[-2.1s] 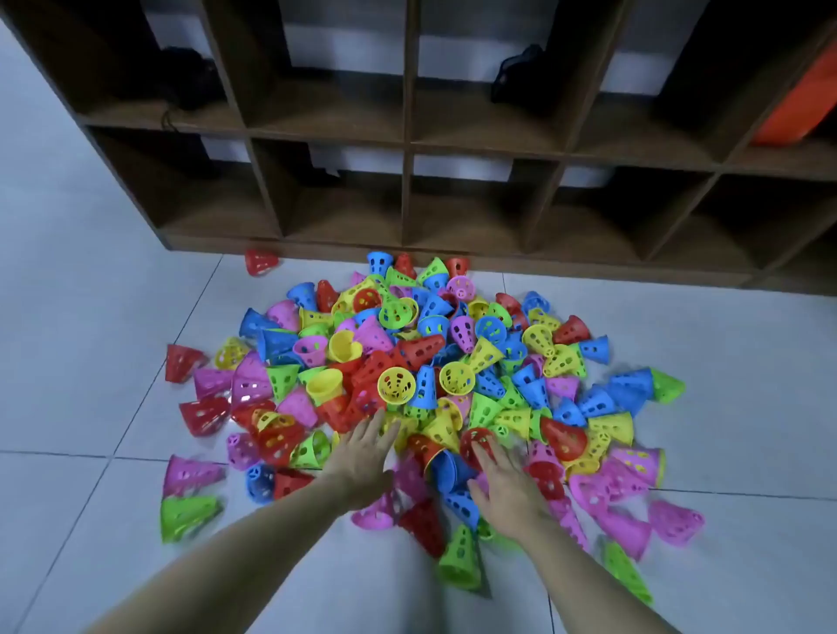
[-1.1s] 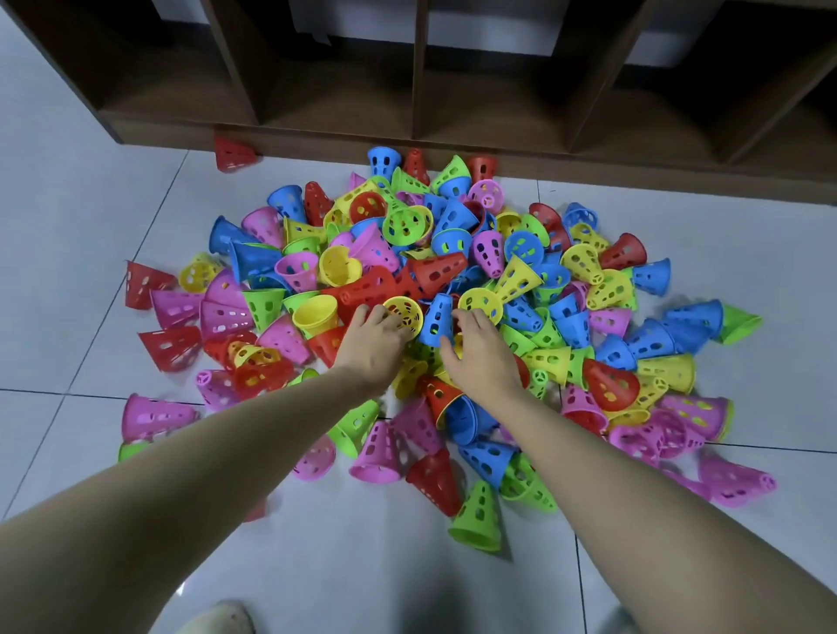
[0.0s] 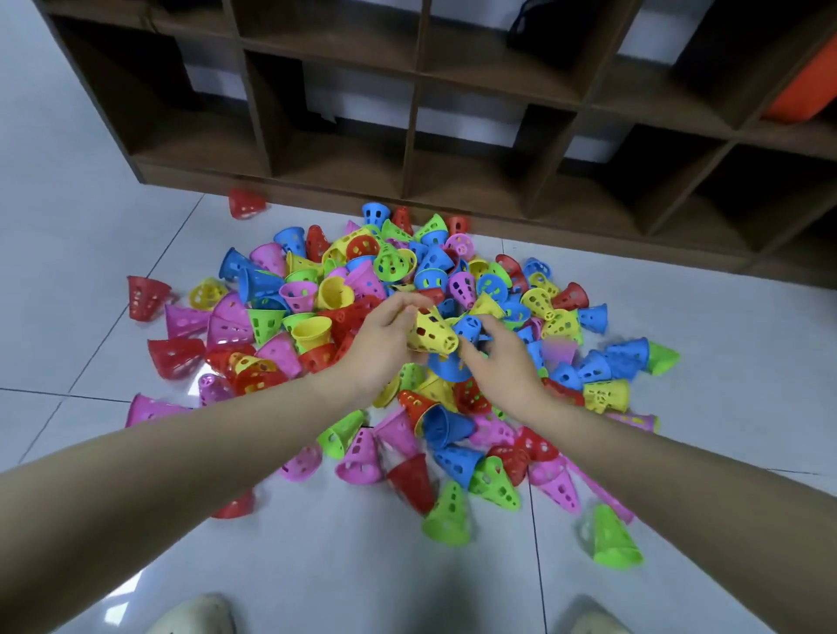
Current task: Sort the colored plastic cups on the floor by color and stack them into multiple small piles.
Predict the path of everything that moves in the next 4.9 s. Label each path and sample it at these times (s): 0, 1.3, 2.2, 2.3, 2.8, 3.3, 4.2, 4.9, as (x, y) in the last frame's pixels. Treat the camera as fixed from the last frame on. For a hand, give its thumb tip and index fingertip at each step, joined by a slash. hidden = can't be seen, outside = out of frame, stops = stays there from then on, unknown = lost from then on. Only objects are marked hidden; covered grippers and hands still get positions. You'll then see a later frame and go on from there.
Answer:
yellow perforated cup: (433, 333) (365, 521) (371, 534) (371, 534) (371, 534) hidden hidden hidden
blue perforated cup: (460, 340) (423, 575) (447, 567) (447, 567) (447, 567) (447, 567) hidden hidden
pink perforated cup: (360, 457) (360, 457) (360, 457) (366, 477) (351, 472) (364, 535) (377, 542) (377, 542)
green perforated cup: (447, 515) (447, 515) (447, 515) (447, 515) (450, 505) (457, 554) (476, 524) (476, 524)
red perforated cup: (413, 481) (413, 481) (413, 481) (413, 481) (413, 481) (413, 481) (419, 507) (388, 452)
green perforated cup: (494, 482) (494, 482) (494, 482) (494, 482) (494, 482) (494, 482) (494, 482) (508, 470)
left hand: (413, 311)/(434, 309) (358, 536)/(368, 489) (386, 475)/(347, 471) (386, 487)/(347, 490) (366, 493)/(347, 478) (366, 561)/(363, 523) (432, 531)/(428, 493) (399, 486)/(385, 450)
right hand: (455, 336)/(455, 334) (423, 576)/(419, 535) (467, 488)/(486, 500) (460, 486)/(488, 508) (439, 511)/(472, 509) (447, 573)/(466, 535) (488, 522)/(501, 494) (501, 483)/(510, 467)

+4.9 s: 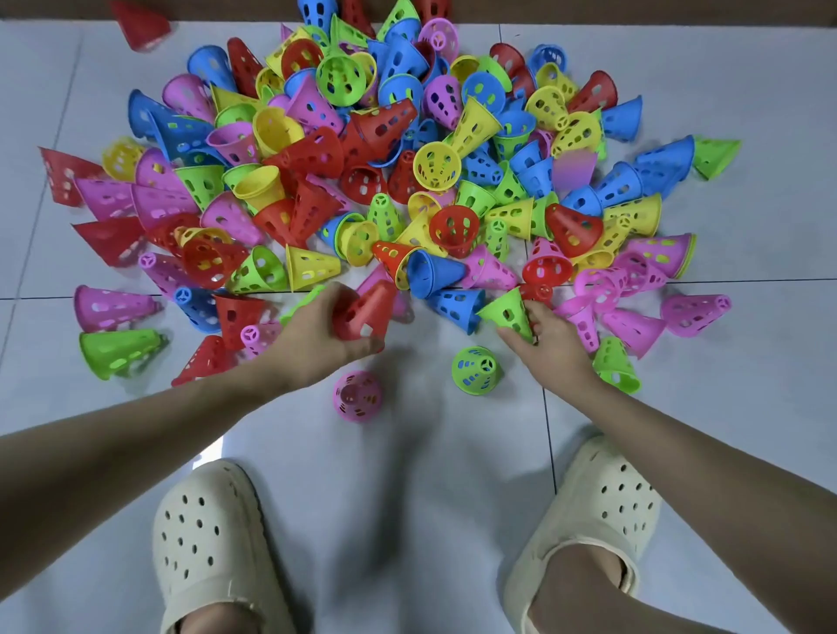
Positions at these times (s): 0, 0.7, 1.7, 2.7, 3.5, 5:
red perforated cup: (366, 311) (347, 383) (398, 360) (398, 360) hidden hidden
green perforated cup: (507, 314) (490, 344) (466, 360) (471, 359) hidden hidden
green perforated cup: (303, 306) (303, 306) (324, 302) (383, 345) (391, 363) hidden
red perforated cup: (535, 295) (535, 295) (535, 295) (521, 298) (468, 365) (467, 369)
pink perforated cup: (387, 288) (387, 288) (387, 288) (387, 288) (387, 296) (385, 361)
blue perforated cup: (458, 309) (458, 309) (458, 309) (458, 309) (458, 309) (485, 306)
left hand: (381, 345)/(361, 310) (360, 404)/(353, 361) (340, 312)/(311, 294) (388, 369)/(382, 332) (355, 318)/(386, 287) (383, 374)/(387, 338)
right hand: (501, 328)/(512, 312) (492, 360)/(498, 329) (471, 373)/(480, 335) (521, 300)/(533, 292) (459, 377)/(469, 352) (481, 327)/(498, 294)

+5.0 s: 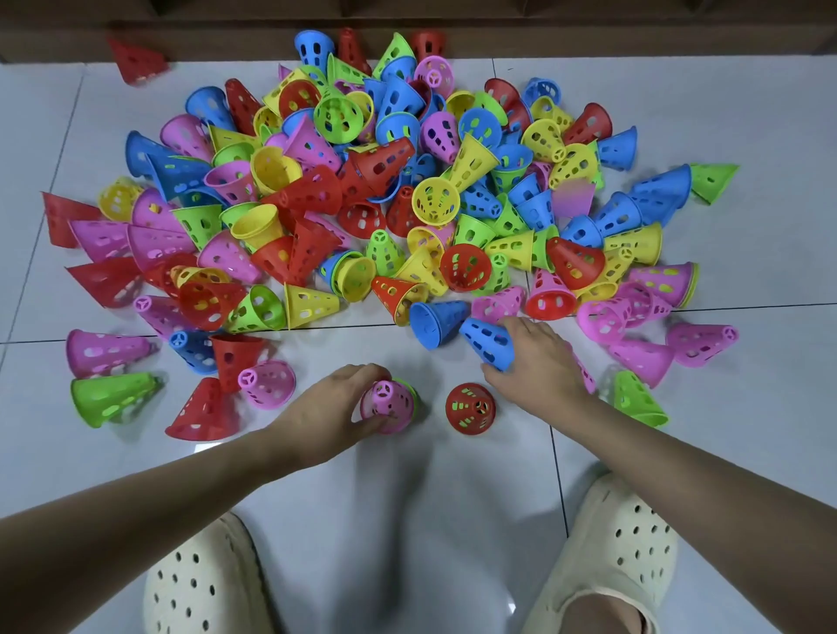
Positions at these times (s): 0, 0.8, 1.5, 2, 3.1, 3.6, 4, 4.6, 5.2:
blue perforated cup: (488, 342) (473, 407) (470, 411) (470, 411) (470, 411) hidden hidden hidden hidden
pink perforated cup: (268, 383) (296, 375) (322, 368) (389, 417) (390, 410) (390, 410) (390, 410) hidden hidden
pink perforated cup: (583, 376) (583, 376) (583, 376) (558, 388) (486, 378) (466, 408) (467, 399) (476, 373) (476, 373)
yellow perforated cup: (310, 306) (310, 306) (310, 306) (310, 306) (310, 306) (321, 323) (354, 350) (390, 403) (390, 387)
left hand: (385, 417)/(388, 380) (329, 382)/(325, 360) (320, 378)/(310, 356) (387, 433)/(388, 395) (330, 371)/(326, 351) (316, 338)/(309, 306) (371, 363)/(351, 334) (394, 421)/(391, 386) (344, 373)/(367, 349)
right hand: (485, 365)/(501, 330) (463, 428)/(470, 383) (507, 421)/(497, 369) (544, 416)/(564, 369) (486, 393)/(492, 358) (461, 424)/(480, 393) (466, 414)/(468, 383) (519, 290)/(524, 321) (490, 307)/(500, 326)

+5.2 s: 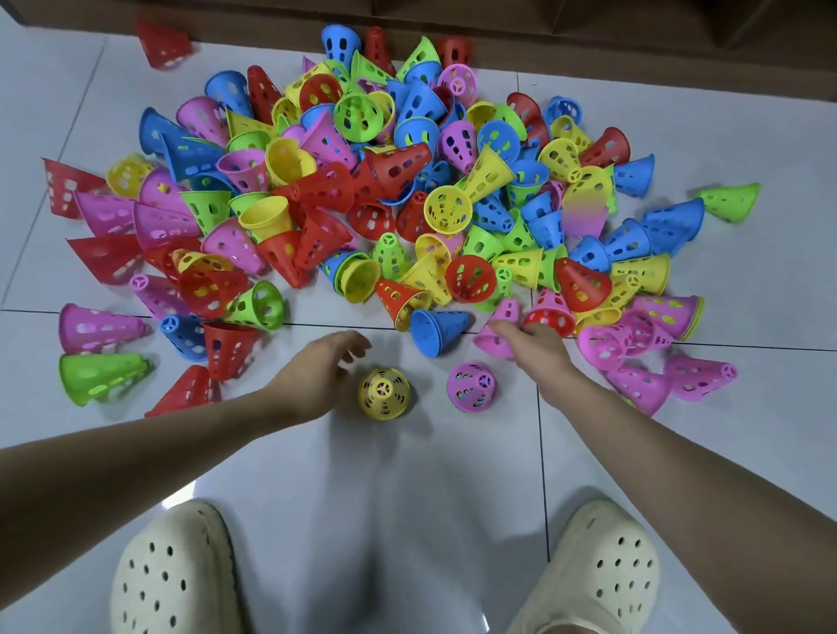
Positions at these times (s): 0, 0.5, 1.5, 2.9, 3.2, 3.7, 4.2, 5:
pink perforated cup: (498, 331) (476, 381) (467, 394) (467, 394) (467, 394) (467, 394) (467, 394) hidden
red perforated cup: (399, 299) (399, 299) (371, 279) (384, 419) (384, 419) (384, 419) (384, 419) hidden
yellow perforated cup: hidden hidden (381, 342) (387, 347) (387, 347) (342, 364) (380, 389) (401, 408)
red perforated cup: (469, 278) (469, 278) (469, 278) (518, 388) (529, 384) (507, 378) (481, 384) (478, 392)
left hand: (340, 375)/(365, 353) (383, 300)/(383, 331) (381, 299)/(357, 285) (385, 353)/(387, 309) (385, 349)/(391, 320) (337, 376)/(328, 345) (383, 400)/(370, 371) (405, 431)/(402, 400)
right hand: (493, 322)/(501, 341) (472, 399)/(481, 356) (486, 320)/(486, 294) (499, 388)/(517, 342) (501, 388)/(526, 337) (479, 405)/(509, 371) (470, 407)/(490, 364) (598, 416)/(633, 398)

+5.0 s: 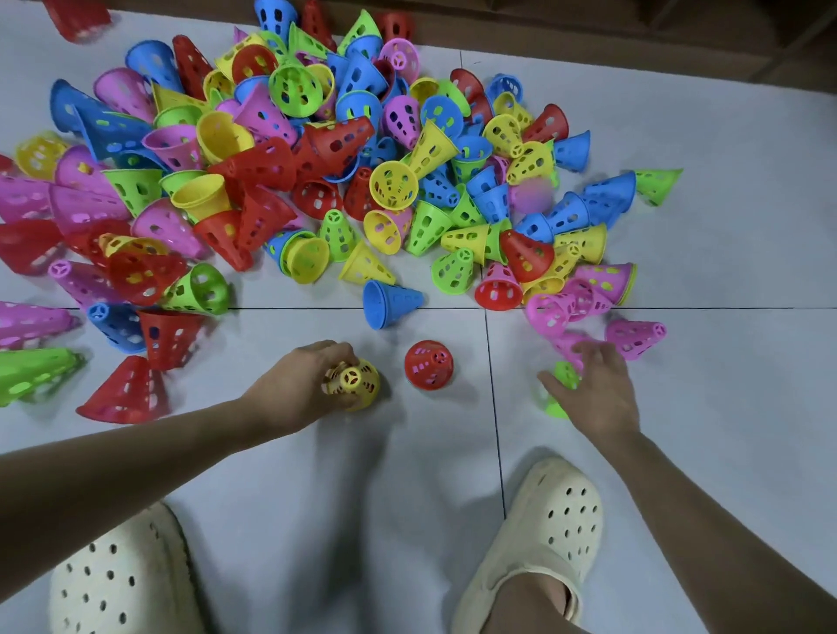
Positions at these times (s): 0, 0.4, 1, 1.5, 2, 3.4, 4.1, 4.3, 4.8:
yellow perforated cup: (353, 383) (386, 382) (386, 379) (386, 379) (386, 379) hidden hidden hidden hidden
green perforated cup: (562, 388) (566, 386) (505, 327) (439, 364) (436, 362) (427, 380) stops
blue perforated cup: (390, 303) (390, 303) (394, 304) (348, 317) (334, 317) (376, 374) (365, 384) stops
blue perforated cup: hidden hidden hidden hidden hidden (297, 355) (297, 355) (297, 355) (349, 354)
pink perforated cup: (498, 278) (498, 278) (498, 278) (498, 278) (498, 278) (498, 278) (498, 278) (498, 278) (492, 295)
left hand: (358, 405)/(354, 375) (363, 392)/(376, 355) (392, 326)/(385, 281) (355, 347)/(342, 315) (347, 349)/(335, 314) (388, 399)/(380, 353) (293, 362)/(276, 324) (287, 368)/(282, 337) (336, 358)/(339, 324)
right hand: (544, 379)/(576, 360) (548, 383)/(573, 373) (485, 320)/(498, 299) (443, 379)/(442, 350) (465, 282)/(464, 234) (426, 409)/(432, 361) (495, 346)/(494, 313) (482, 348)/(480, 316) (483, 308)/(501, 263)

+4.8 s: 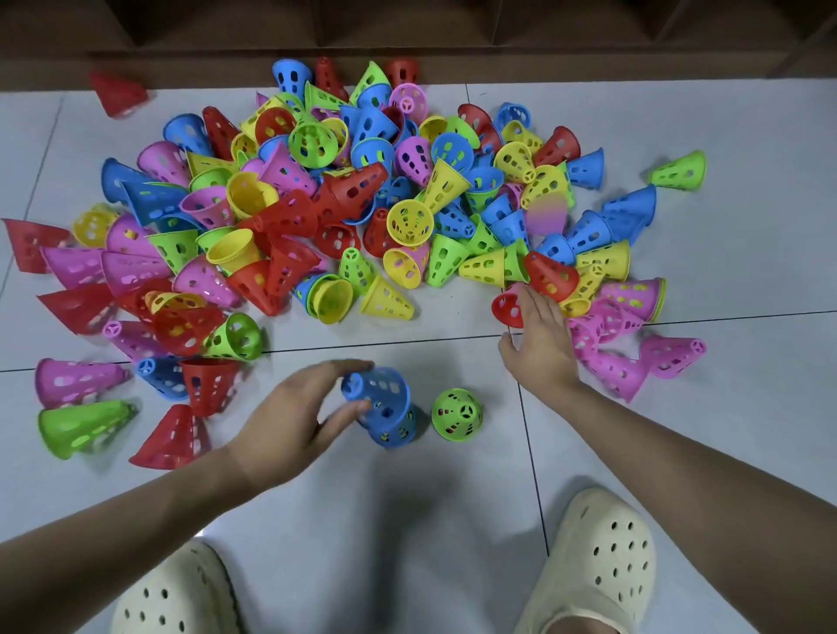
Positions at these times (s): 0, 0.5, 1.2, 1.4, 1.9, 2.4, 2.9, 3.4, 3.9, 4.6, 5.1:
blue perforated cup: (377, 396) (394, 426) (393, 388) (395, 389) (396, 389) (396, 389) (396, 389) hidden hidden hidden hidden
pink perforated cup: (515, 320) (511, 339) (490, 343) (493, 343) (480, 370) (458, 416) (457, 414) (454, 408) (454, 409) hidden hidden
red perforated cup: (507, 310) (501, 367) (483, 369) (478, 369) (485, 358) (485, 358) (485, 358) (485, 358) (475, 369) (440, 405) (445, 409)
yellow perforated cup: (386, 299) (386, 299) (386, 299) (386, 299) (386, 299) (372, 333) (356, 339) (398, 407) stops
left hand: (364, 402)/(365, 367) (386, 441)/(390, 412) (395, 389)/(402, 359) (405, 390)/(403, 366) (375, 343)/(402, 316) (356, 324)/(371, 314) (370, 340)/(354, 319) (402, 418)/(401, 388) (400, 422)/(395, 396) (336, 415)/(374, 374) (310, 400)/(301, 346)
right hand: (508, 336)/(523, 289) (497, 348)/(514, 342) (482, 356)/(496, 330) (482, 353)/(500, 324) (472, 391)/(488, 348) (457, 431)/(453, 398) (456, 428)/(456, 396) (456, 426)/(456, 389) (481, 380)/(482, 346) (445, 419)/(459, 385) (454, 424)/(459, 391)

